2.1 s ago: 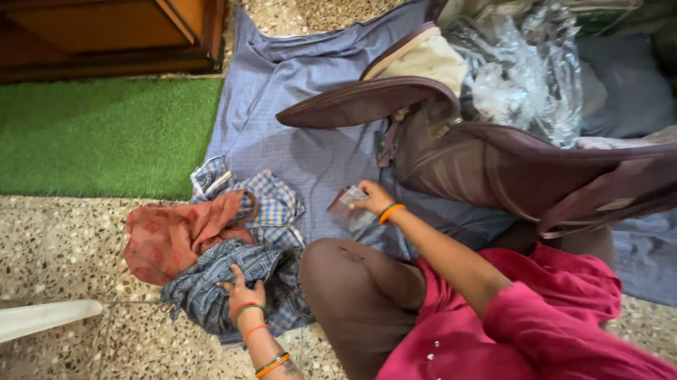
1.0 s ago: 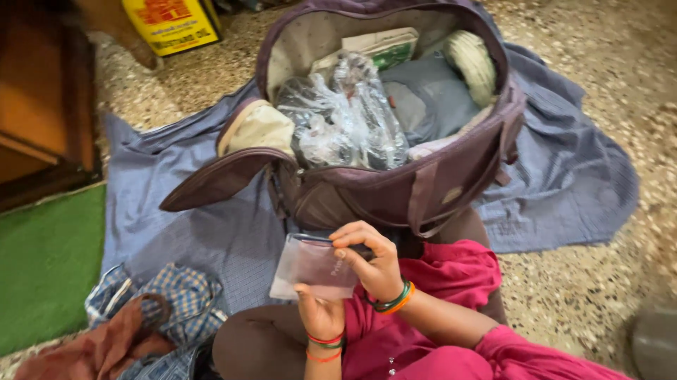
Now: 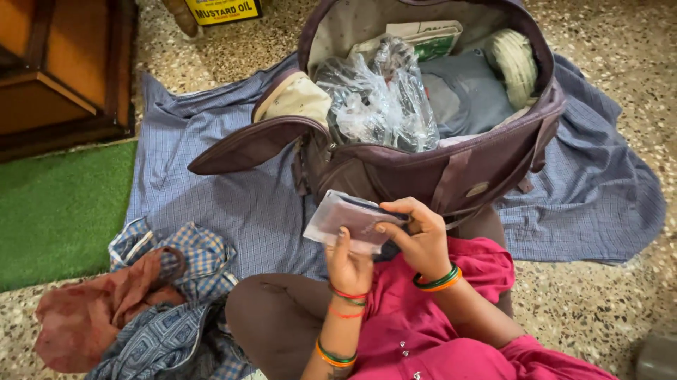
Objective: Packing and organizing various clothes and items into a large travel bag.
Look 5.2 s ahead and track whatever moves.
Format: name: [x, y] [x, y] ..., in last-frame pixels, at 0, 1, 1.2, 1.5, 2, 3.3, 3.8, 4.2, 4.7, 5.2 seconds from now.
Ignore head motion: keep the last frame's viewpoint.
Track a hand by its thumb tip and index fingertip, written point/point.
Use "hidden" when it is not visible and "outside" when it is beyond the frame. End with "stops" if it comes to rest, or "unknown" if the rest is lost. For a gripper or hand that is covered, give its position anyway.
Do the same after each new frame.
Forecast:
clear plastic packet with pink card: [352, 223] [379, 217] [385, 212] [395, 212] [382, 219] [473, 72] [451, 86] [446, 91] [438, 102] hidden
left hand: [339, 232]/[337, 211] [333, 208]/[330, 196] [335, 205]/[335, 198] [349, 204]/[350, 204] [360, 211]/[348, 192] [286, 235]/[265, 232] unknown
right hand: [381, 226]/[385, 208] [416, 199]/[417, 193] [426, 195]/[425, 193] [429, 181]/[430, 178] [423, 183]/[424, 183] [486, 91]/[491, 94] [458, 93]/[463, 88] [453, 97]/[461, 89] [452, 97]/[456, 93] [418, 161]/[415, 160]

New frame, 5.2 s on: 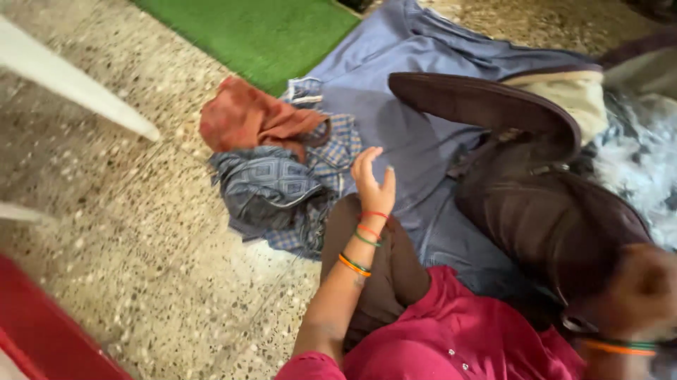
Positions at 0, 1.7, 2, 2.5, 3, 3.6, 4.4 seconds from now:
blue diamond-patterned cloth bag: [270, 192] [412, 74] [419, 140] [421, 154] [396, 173] [413, 152] [433, 144]
left hand: [388, 169]/[379, 150] outside/[342, 1] [387, 109]/[391, 103] [405, 151]/[405, 137] [349, 182]/[347, 167] [402, 173]/[380, 141] [382, 125]/[377, 110]
right hand: [611, 258]/[610, 255] [474, 251]/[471, 245] [468, 252]/[466, 246] [418, 180]/[446, 151] [420, 189]/[430, 187] [440, 163]/[440, 158] [519, 119]/[521, 114]

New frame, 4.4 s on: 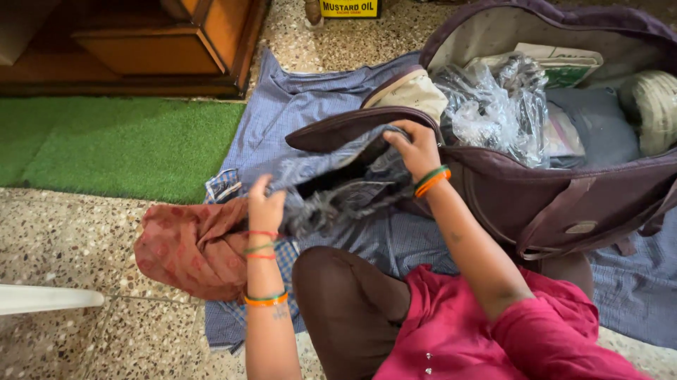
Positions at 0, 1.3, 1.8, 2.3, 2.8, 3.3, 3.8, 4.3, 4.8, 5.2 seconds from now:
blue diamond-patterned cloth bag: [336, 185] [352, 220] [343, 213] [336, 214] [338, 207] [324, 220] [339, 199] [334, 206] [332, 213] [322, 203]
rust-red patterned cloth bag: [194, 249] [194, 249] [194, 249] [194, 249] [194, 249] [166, 259] [179, 263] stops
left hand: [285, 190]/[275, 178] [299, 199]/[296, 184] [313, 204]/[308, 189] [306, 196]/[301, 184] [305, 195]/[299, 190] [232, 257]/[177, 276] [202, 298]/[184, 301] [212, 282]/[178, 296] [314, 210]/[299, 206] [289, 202]/[279, 195]
right hand: [385, 136]/[385, 132] [363, 221]/[363, 204] [353, 211]/[354, 200] [359, 247]/[353, 230] [354, 197]/[350, 172] [370, 245]/[364, 216] [352, 179]/[345, 153] [359, 208]/[348, 190] [353, 212]/[348, 204] [350, 183]/[357, 181]

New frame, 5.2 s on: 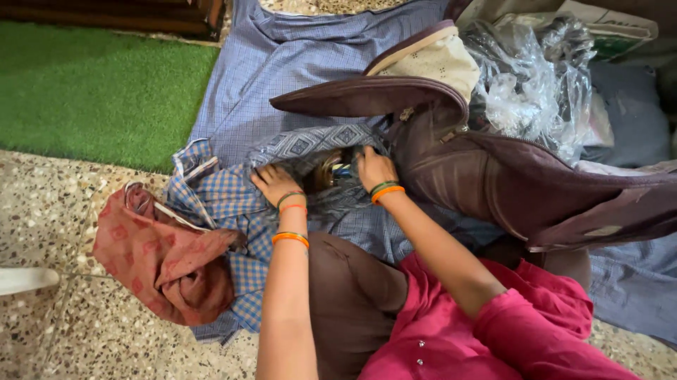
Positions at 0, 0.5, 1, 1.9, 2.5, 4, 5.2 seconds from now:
blue diamond-patterned cloth bag: [323, 174] [334, 174] [336, 177] [336, 167] [336, 173] [346, 179] [332, 176]
bunch of gold bangles: [326, 172] [326, 172] [326, 172] [326, 172] [326, 172] [349, 178] [293, 153]
left hand: [286, 172]/[274, 163] [319, 165]/[317, 156] [312, 162]/[313, 148] [311, 177]/[320, 164] [313, 169]/[312, 138] [359, 176]/[339, 146] [277, 151]/[274, 144]
right hand: [357, 155]/[364, 153] [349, 163]/[349, 141] [367, 209]/[350, 204] [374, 213]/[357, 188] [358, 167]/[348, 138] [370, 185]/[363, 151] [353, 203]/[347, 182]

